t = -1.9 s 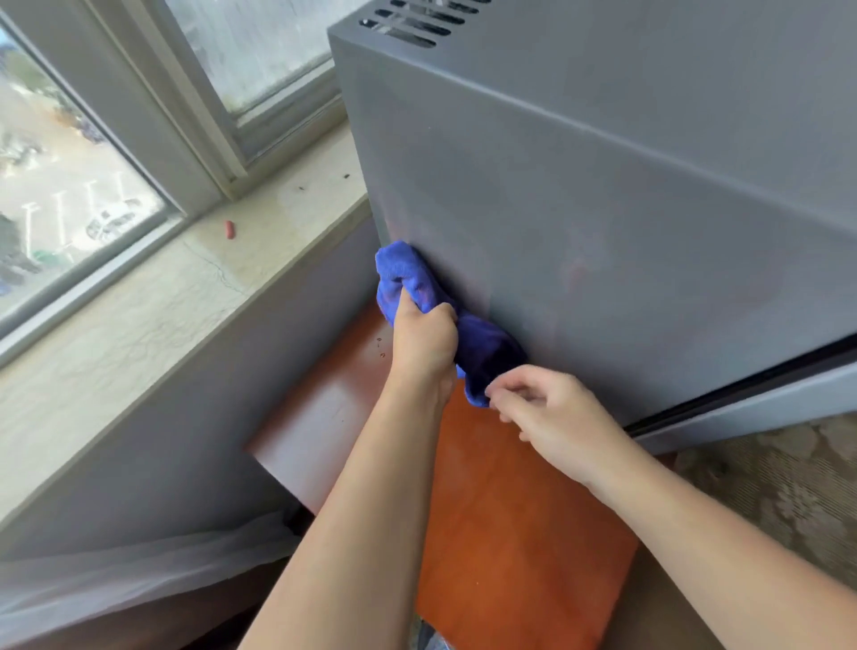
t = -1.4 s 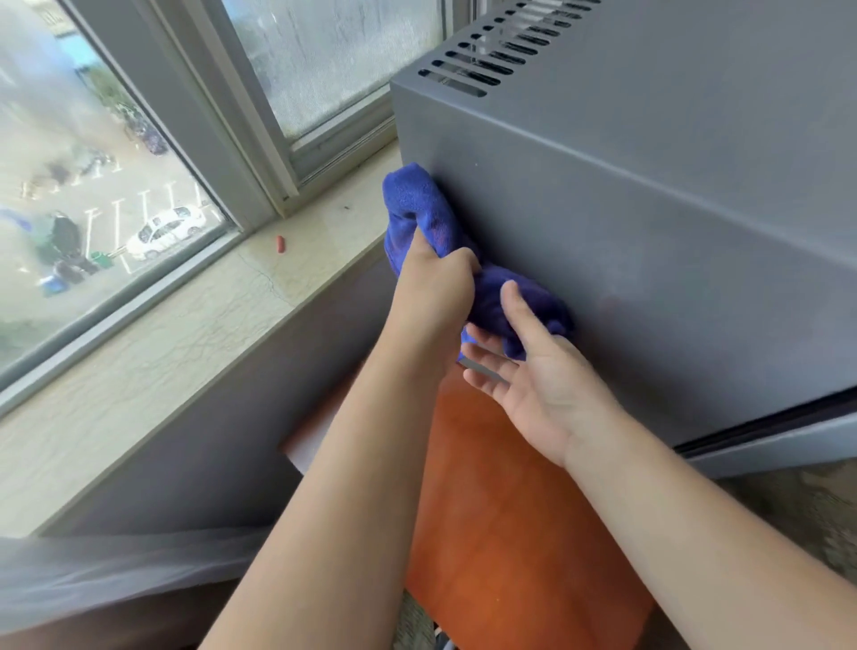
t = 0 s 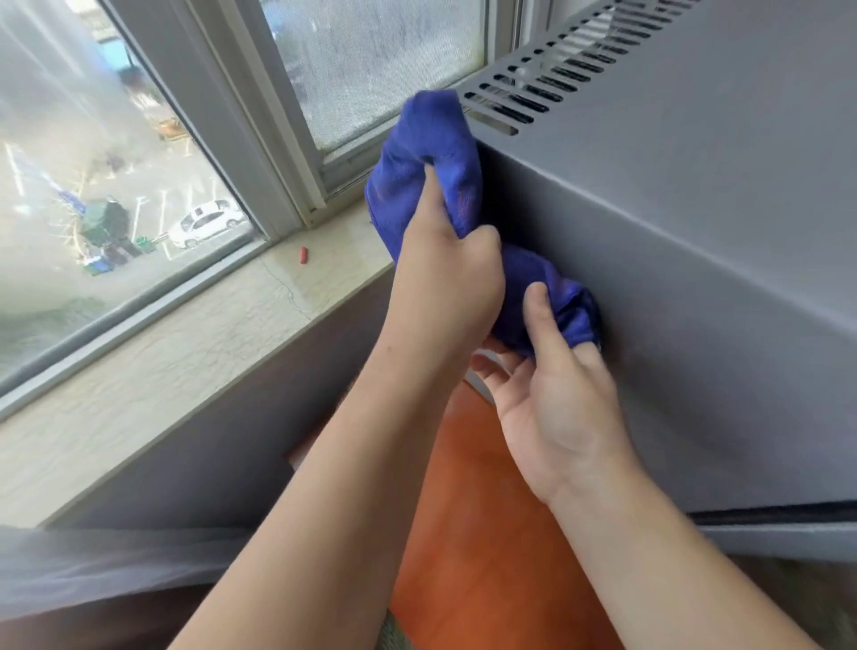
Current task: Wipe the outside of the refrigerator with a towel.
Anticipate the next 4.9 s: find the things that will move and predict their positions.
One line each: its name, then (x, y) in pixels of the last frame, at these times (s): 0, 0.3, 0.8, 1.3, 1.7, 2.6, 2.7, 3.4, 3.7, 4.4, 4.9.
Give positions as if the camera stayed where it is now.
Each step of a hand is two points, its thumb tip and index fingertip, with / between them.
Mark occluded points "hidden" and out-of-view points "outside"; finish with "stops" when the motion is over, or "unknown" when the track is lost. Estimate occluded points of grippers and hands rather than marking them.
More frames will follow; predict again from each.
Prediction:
blue towel: (469, 228) (468, 249) (471, 351) (503, 416) (465, 268) (542, 449) (551, 461) (583, 295) (578, 384) (584, 488) (642, 432)
left hand: (473, 246)/(483, 228) (476, 276)/(474, 214) (474, 364)/(477, 336) (498, 418)/(509, 396) (447, 275)/(458, 240) (537, 448)/(537, 425) (548, 463)/(547, 433) (533, 309)/(527, 280) (563, 384)/(572, 363) (582, 495)/(585, 471) (608, 426)/(600, 396)
right hand: (521, 293)/(494, 294) (516, 322)/(498, 317) (505, 396)/(494, 394) (529, 432)/(519, 438) (506, 292)/(486, 305) (576, 472)/(564, 468) (584, 485)/(574, 478) (640, 293)/(612, 343) (626, 392)/(602, 397) (611, 500)/(605, 513) (686, 423)/(693, 480)

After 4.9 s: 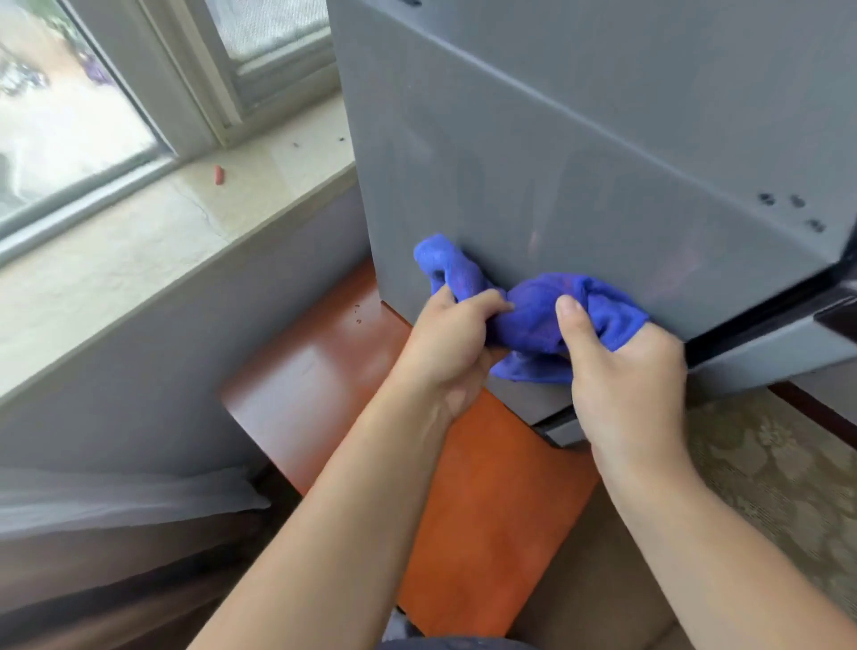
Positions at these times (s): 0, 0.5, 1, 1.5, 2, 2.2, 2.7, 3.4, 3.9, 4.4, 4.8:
blue towel: (536, 312) (548, 256) (516, 373) (513, 406) (591, 294) (636, 231) (534, 356) (503, 232) (469, 248) (481, 378) (426, 281)
left hand: (509, 311)/(503, 286) (524, 269)/(511, 250) (511, 382)/(501, 344) (511, 411)/(514, 395) (549, 266)/(563, 284) (565, 196)/(588, 225) (520, 362)/(528, 361) (452, 200)/(479, 217) (441, 243)/(458, 238) (468, 378)/(471, 377) (410, 272)/(422, 269)
right hand: (568, 296)/(574, 349) (596, 266)/(619, 348) (546, 382)/(555, 429) (536, 406)/(532, 424) (622, 263)/(606, 329) (696, 186)/(683, 285) (561, 357)/(560, 400) (537, 207)/(585, 290) (495, 244)/(503, 293) (499, 373)/(503, 405) (449, 266)/(454, 308)

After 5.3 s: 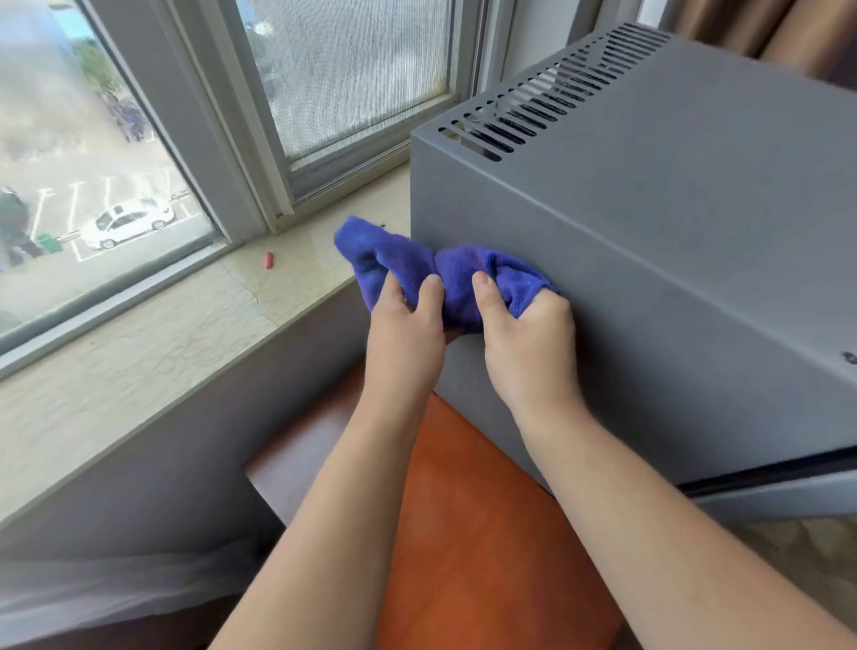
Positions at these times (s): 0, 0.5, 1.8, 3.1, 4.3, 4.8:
blue towel: (439, 276) (429, 410) (439, 312) (467, 239) (472, 410) (471, 236)
left hand: (436, 291)/(444, 288) (408, 402)/(418, 391) (450, 287)/(438, 273) (477, 217)/(448, 202) (440, 359)/(448, 366) (479, 224)/(477, 222)
right hand: (479, 283)/(508, 338) (484, 424)/(494, 472) (531, 368)/(502, 353) (578, 209)/(529, 182) (572, 210)/(519, 178) (569, 207)/(518, 175)

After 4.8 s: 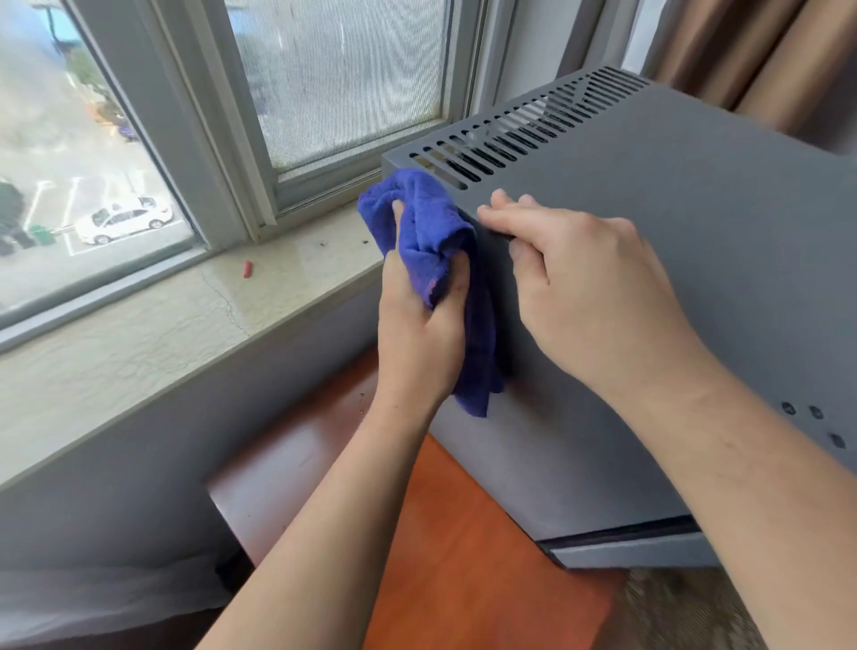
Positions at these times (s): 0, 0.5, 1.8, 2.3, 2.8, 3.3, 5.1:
blue towel: (437, 261) (416, 340) (441, 298) (508, 404) (452, 392) (450, 457) (751, 500)
left hand: (443, 251)/(444, 247) (380, 270)/(396, 282) (444, 270)/(426, 251) (521, 422)/(498, 363) (455, 386)/(449, 378) (441, 424)/(432, 420) (765, 565)/(766, 492)
right hand: (527, 241)/(481, 206) (536, 253)/(485, 209) (529, 243)/(482, 208) (531, 238)/(483, 203) (524, 482)/(494, 472) (532, 555)/(510, 544) (582, 583)/(591, 581)

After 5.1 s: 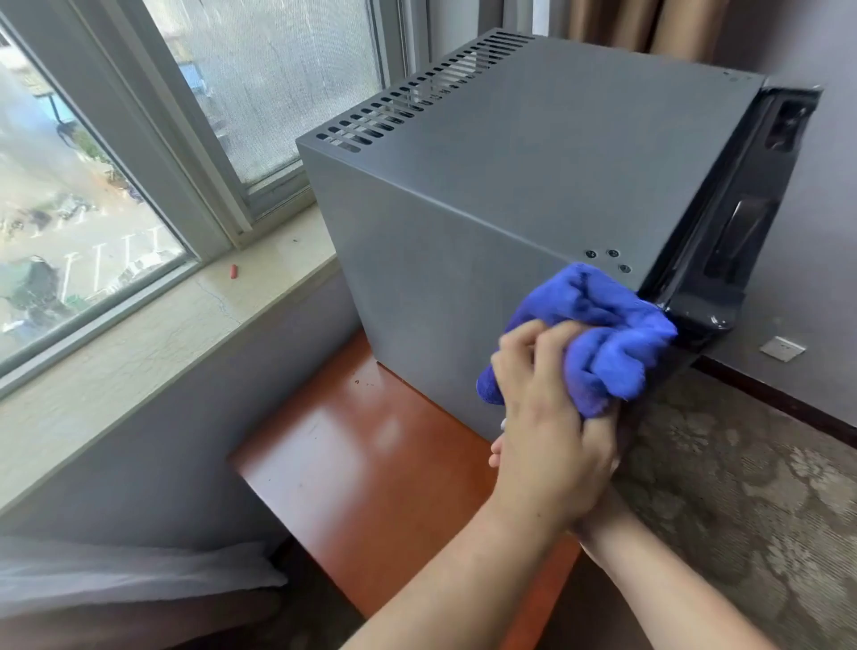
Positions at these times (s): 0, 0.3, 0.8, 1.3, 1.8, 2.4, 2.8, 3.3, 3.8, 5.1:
blue towel: (589, 335) (409, 275) (499, 412) (521, 353) (516, 327) (564, 336) (444, 253) (374, 239) (544, 377) (384, 258)
left hand: (604, 381)/(599, 326) (392, 254)/(387, 239) (484, 425)/(511, 405) (519, 382)/(486, 339) (509, 328)/(488, 310) (567, 353)/(538, 328) (443, 263)/(419, 252) (382, 232)/(364, 234) (544, 393)/(537, 373) (372, 258)/(358, 256)
right hand: (525, 462)/(524, 453) (488, 412)/(473, 427) (490, 450)/(514, 404) (536, 386)/(527, 363) (571, 425)/(562, 385) (600, 399)/(589, 379) (575, 386)/(562, 374) (539, 376)/(520, 355) (524, 241)/(473, 239) (462, 328)/(435, 354)

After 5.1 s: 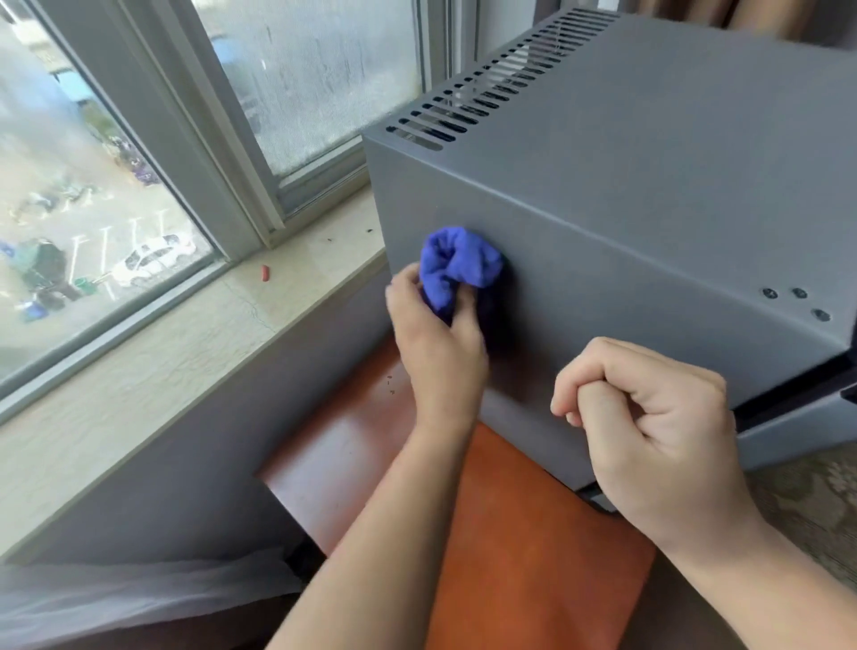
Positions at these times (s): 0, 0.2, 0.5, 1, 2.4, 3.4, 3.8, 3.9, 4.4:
blue towel: (462, 275) (390, 214) (405, 252) (569, 438) (606, 493) (521, 473) (517, 465) (476, 431) (397, 327)
left hand: (449, 275)/(430, 271) (385, 218)/(371, 220) (400, 239)/(385, 241) (595, 452)/(583, 430) (610, 502)/(591, 487) (547, 501)/(547, 482) (527, 480)/(521, 458) (490, 447)/(483, 427) (408, 339)/(393, 322)
right hand: (597, 380)/(563, 412) (588, 373)/(554, 406) (604, 404)/(573, 430) (602, 414)/(571, 427) (639, 537)/(621, 531) (538, 485)/(526, 488) (533, 472)/(513, 465) (496, 440)/(475, 435) (412, 341)/(386, 342)

